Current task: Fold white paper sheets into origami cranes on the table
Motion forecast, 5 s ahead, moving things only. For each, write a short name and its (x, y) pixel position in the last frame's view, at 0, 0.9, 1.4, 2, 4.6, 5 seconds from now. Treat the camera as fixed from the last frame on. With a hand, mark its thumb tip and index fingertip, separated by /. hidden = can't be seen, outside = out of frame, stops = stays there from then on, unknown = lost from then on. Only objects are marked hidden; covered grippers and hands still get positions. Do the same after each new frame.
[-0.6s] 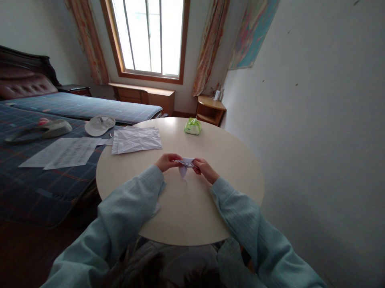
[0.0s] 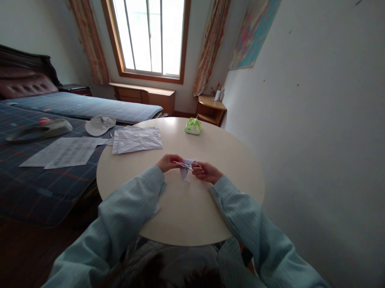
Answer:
right hand: (193, 162)/(198, 166) (197, 155)/(197, 160) (188, 167)/(188, 162) (189, 167)/(191, 163) (185, 168)/(182, 164) (186, 168)/(184, 164)

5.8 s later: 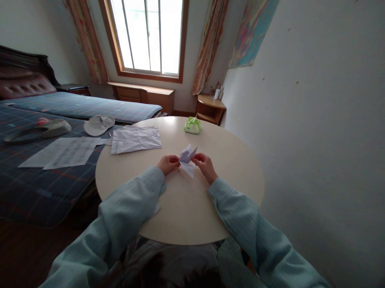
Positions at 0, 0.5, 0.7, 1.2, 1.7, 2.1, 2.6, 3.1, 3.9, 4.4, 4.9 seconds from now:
white origami crane: (188, 160) (185, 166) (186, 166) (186, 163) (202, 153) (239, 152) (241, 148) (244, 149) stops
creased square white paper sheet: (129, 140) (129, 140) (129, 140) (129, 140) (129, 140) (129, 140) (129, 140) (129, 140) (176, 149) (185, 161) (185, 158)
left hand: (181, 164)/(182, 163) (183, 161)/(181, 161) (183, 161)/(181, 162) (183, 161)/(180, 162) (171, 154)/(172, 153) (150, 150)/(150, 143) (144, 149)/(142, 146) (139, 147)/(140, 147) (164, 162)/(169, 161) (171, 169)/(175, 165) (166, 161)/(172, 157)
right hand: (191, 158)/(192, 158) (189, 161)/(189, 162) (190, 161)/(190, 162) (191, 161)/(191, 161) (209, 150)/(209, 151) (247, 150)/(247, 152) (241, 149)/(244, 145) (210, 158)/(208, 159) (210, 158)/(208, 158) (206, 158)/(202, 156) (199, 167)/(197, 161)

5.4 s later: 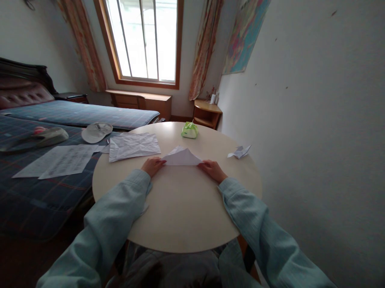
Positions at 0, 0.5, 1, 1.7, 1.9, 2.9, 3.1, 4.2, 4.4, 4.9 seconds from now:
creased square white paper sheet: (182, 158) (183, 158) (182, 163) (182, 173) (181, 168) (183, 165) (183, 164) (183, 170) stops
left hand: (166, 161)/(164, 166) (165, 163)/(165, 159) (160, 168)/(164, 168) (154, 161)/(162, 163) (153, 158)/(161, 160) (165, 164)/(162, 148) (164, 163)/(166, 163) (160, 163)/(166, 164) stops
right hand: (200, 165)/(199, 167) (201, 165)/(205, 168) (203, 169)/(201, 168) (197, 169)/(199, 159) (198, 169)/(199, 158) (202, 163)/(202, 162) (202, 164)/(200, 162) (203, 166)/(201, 165) (203, 165)/(201, 165) (204, 164)/(204, 164)

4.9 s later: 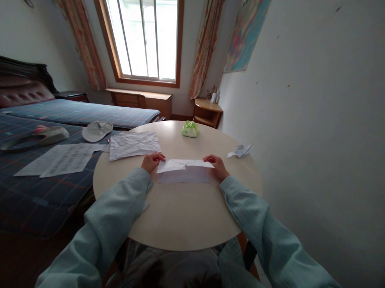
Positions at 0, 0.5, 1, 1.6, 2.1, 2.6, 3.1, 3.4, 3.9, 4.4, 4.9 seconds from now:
left hand: (160, 161)/(164, 161) (159, 163)/(165, 165) (162, 162)/(166, 166) (167, 168)/(179, 164) (180, 166)/(182, 166) stops
right hand: (205, 162)/(205, 162) (207, 163)/(203, 164) (203, 163)/(201, 163) (201, 165)/(199, 162) (200, 162)/(199, 160) (195, 162)/(199, 154) (195, 164)/(198, 153) (195, 162)/(197, 153) (194, 165)/(197, 153) (195, 167)/(191, 163) (194, 170)/(188, 168)

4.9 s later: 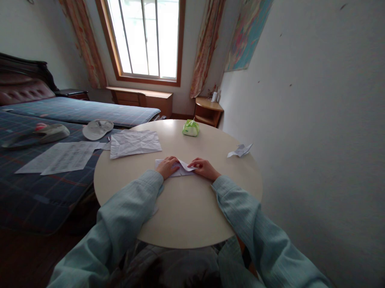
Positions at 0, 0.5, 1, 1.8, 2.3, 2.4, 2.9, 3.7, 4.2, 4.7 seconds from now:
left hand: (178, 168)/(180, 164) (179, 167)/(179, 164) (179, 167)/(178, 164) (181, 176)/(179, 165) stops

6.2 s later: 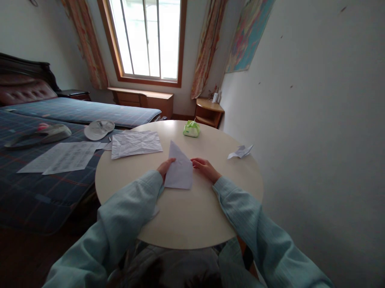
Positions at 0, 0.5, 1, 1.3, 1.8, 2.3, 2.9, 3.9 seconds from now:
creased square white paper sheet: (179, 170) (187, 181) (188, 168) (189, 170) (190, 168) (190, 166) (185, 168) (185, 169)
left hand: (177, 159)/(181, 161) (179, 159)/(178, 160) (169, 159)/(166, 155) (168, 165)/(173, 159) (182, 171)/(185, 169) (180, 171)/(184, 166) (178, 168)/(182, 164) (179, 167)/(182, 163)
right hand: (193, 162)/(189, 164) (193, 168)/(194, 170) (196, 164)/(198, 157) (196, 165)/(196, 158) (197, 163)/(202, 154) (197, 164)/(200, 154) (192, 168)/(189, 166) (190, 170)/(188, 168)

